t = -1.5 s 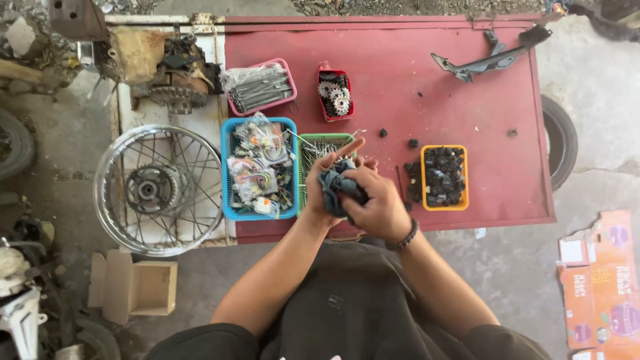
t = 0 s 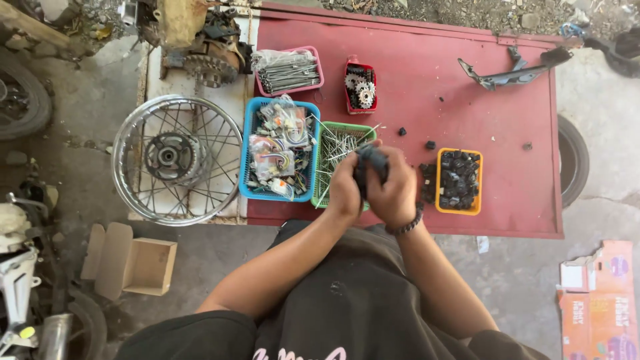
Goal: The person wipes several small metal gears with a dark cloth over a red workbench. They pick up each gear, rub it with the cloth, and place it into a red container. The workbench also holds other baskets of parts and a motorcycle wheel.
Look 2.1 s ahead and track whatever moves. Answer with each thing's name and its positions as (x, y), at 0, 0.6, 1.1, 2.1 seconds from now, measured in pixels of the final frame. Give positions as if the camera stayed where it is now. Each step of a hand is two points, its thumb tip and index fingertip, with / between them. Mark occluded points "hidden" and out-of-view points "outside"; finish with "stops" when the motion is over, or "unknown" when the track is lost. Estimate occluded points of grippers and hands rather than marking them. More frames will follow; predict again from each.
dark cloth: (370, 166) (355, 172) (412, 172) (407, 159)
small metal gear: hidden (354, 158) (399, 153) (390, 146)
left hand: (355, 152)/(373, 143) (345, 142)/(373, 129) (383, 135)/(412, 123) (375, 141)/(375, 144)
right hand: (369, 165)/(373, 152) (350, 178)/(354, 167) (406, 181)/(408, 165) (399, 163)/(406, 144)

